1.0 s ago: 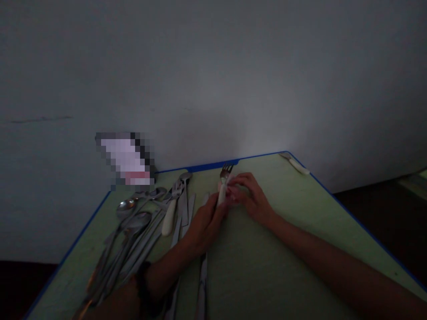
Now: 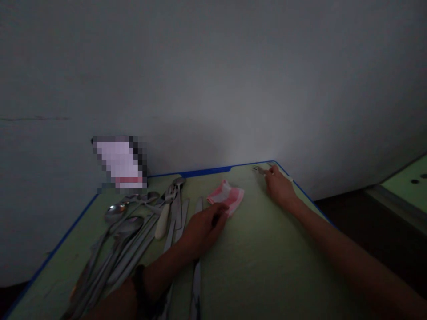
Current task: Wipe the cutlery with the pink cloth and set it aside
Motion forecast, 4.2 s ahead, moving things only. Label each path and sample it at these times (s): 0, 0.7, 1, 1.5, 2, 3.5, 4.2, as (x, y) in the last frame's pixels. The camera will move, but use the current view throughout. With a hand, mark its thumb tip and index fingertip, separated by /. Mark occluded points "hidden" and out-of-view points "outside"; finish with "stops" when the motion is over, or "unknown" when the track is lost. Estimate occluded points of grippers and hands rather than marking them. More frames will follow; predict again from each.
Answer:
pink and white cloth: (226, 196) (226, 196) (226, 196) (226, 196) (226, 196) (239, 179) (235, 179)
white-handled fork: (266, 173) (270, 177) (271, 173) (273, 170) (273, 171) (277, 175) (277, 175)
white-handled fork: (165, 211) (165, 211) (165, 211) (165, 211) (165, 211) (209, 213) (208, 194)
left hand: (226, 215)/(229, 211) (226, 219)/(228, 217) (227, 218)/(229, 217) (227, 219)/(229, 218) (226, 219)/(228, 217) (211, 223)/(204, 235) (210, 205)/(214, 205)
right hand: (266, 178)/(263, 175) (273, 184)/(266, 177) (274, 178)/(267, 175) (274, 176)/(271, 173) (274, 175)/(271, 172) (241, 174)/(237, 176) (232, 185)/(230, 171)

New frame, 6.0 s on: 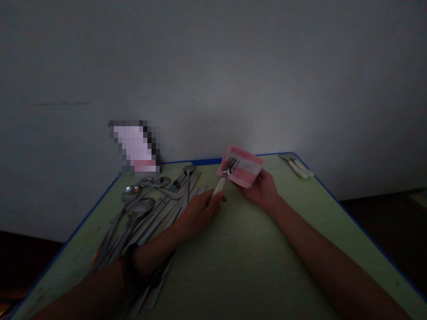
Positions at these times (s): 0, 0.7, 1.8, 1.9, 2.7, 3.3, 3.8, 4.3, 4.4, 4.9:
pink and white cloth: (242, 166) (232, 175) (230, 173) (230, 174) (233, 176) (233, 177) (232, 177) (234, 176) (235, 176) (240, 171)
white-handled fork: (223, 180) (223, 195) (224, 185) (223, 188) (227, 190) (227, 191) (226, 191) (228, 191) (227, 189) (224, 183)
left hand: (222, 194)/(226, 203) (227, 205)/(223, 214) (224, 199)/(225, 205) (225, 201)/(225, 208) (227, 204)/(225, 209) (228, 206)/(224, 213) (227, 206)/(222, 215) (227, 204)/(226, 210) (226, 201)/(226, 208) (221, 195)/(225, 199)
right hand: (251, 165)/(241, 162) (231, 179)/(229, 178) (237, 171)/(232, 172) (234, 175)/(231, 176) (238, 177)/(237, 176) (237, 169)/(232, 178) (233, 175)/(230, 175) (246, 162)/(234, 168) (247, 163)/(236, 166) (252, 160)/(241, 160)

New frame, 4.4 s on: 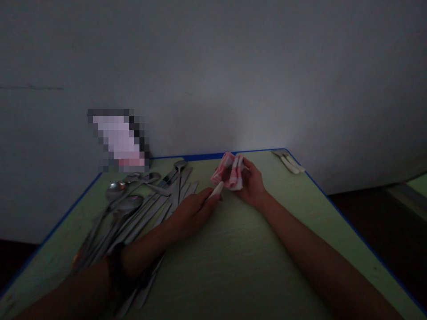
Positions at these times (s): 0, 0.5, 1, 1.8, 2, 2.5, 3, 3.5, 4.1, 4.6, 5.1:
pink and white cloth: (228, 172) (233, 167) (226, 170) (226, 173) (229, 172) (225, 176) (223, 178) (222, 179) (221, 177) (220, 180) (219, 183)
white-handled fork: (220, 185) (217, 178) (215, 176) (221, 182) (226, 180) (223, 172) (222, 170) stops
left hand: (219, 197)/(219, 204) (213, 191)/(217, 195) (212, 189)/(215, 193) (220, 202)/(221, 192) (221, 204)/(219, 203) (218, 199)/(215, 209) (217, 196)/(213, 212) (218, 195)/(213, 209) (217, 195)/(218, 204) (217, 197)/(216, 207) (217, 196)/(212, 210)
right hand: (240, 158)/(229, 161) (245, 156)/(235, 155) (235, 160)/(228, 161) (228, 167)/(226, 167) (233, 162)/(232, 165) (228, 167)/(224, 172) (225, 173)/(222, 173) (224, 180)/(222, 176) (231, 164)/(221, 170) (224, 180)/(221, 176) (219, 189)/(215, 177)

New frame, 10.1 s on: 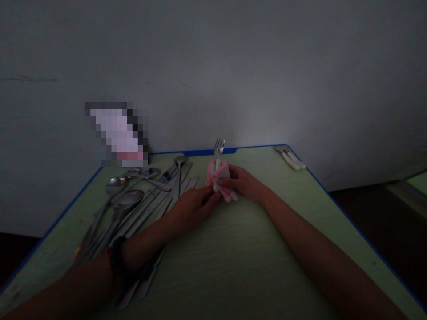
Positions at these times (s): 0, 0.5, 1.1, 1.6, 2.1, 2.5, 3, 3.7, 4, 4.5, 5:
pink and white cloth: (220, 180) (219, 180) (220, 179) (220, 179) (220, 179) (220, 179) (220, 179) (221, 180) (218, 181) (226, 167) (224, 171)
white-handled fork: (218, 164) (217, 165) (218, 165) (218, 165) (217, 164) (217, 164) (218, 164) (222, 163) (217, 167) (219, 181) (217, 180)
left hand: (221, 196)/(220, 202) (221, 196)/(221, 202) (221, 196)/(221, 202) (220, 196)/(220, 202) (220, 196)/(220, 201) (220, 196)/(220, 202) (220, 196)/(220, 202) (219, 192)/(217, 203) (217, 188)/(215, 199) (219, 200)/(207, 216) (217, 190)/(217, 199)
right hand: (219, 183)/(214, 174) (219, 183)/(215, 174) (219, 184)/(215, 175) (219, 184)/(215, 175) (219, 184)/(215, 174) (219, 184)/(215, 175) (219, 184)/(215, 175) (221, 181)/(217, 174) (220, 179)/(217, 183) (229, 164)/(226, 164) (225, 170)/(223, 167)

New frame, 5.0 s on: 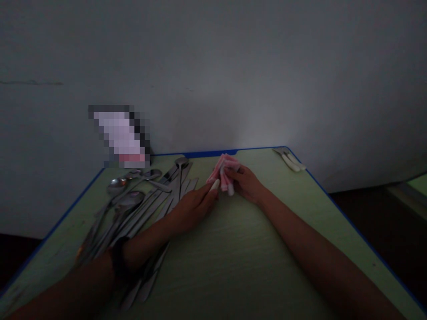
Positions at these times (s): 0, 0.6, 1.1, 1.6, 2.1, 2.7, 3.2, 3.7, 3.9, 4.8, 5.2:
left hand: (217, 191)/(218, 201) (218, 193)/(217, 203) (218, 193)/(217, 203) (218, 194)/(219, 201) (217, 194)/(217, 202) (218, 193)/(218, 202) (218, 193)/(216, 204) (218, 192)/(217, 204) (217, 192)/(218, 205) (221, 197)/(214, 212) (221, 197)/(213, 210)
right hand: (226, 171)/(223, 169) (224, 172)/(219, 169) (224, 173)/(218, 169) (224, 173)/(219, 169) (223, 173)/(220, 171) (223, 173)/(219, 170) (224, 173)/(219, 169) (223, 178)/(221, 167) (222, 174)/(221, 167) (231, 161)/(225, 165) (227, 164)/(222, 168)

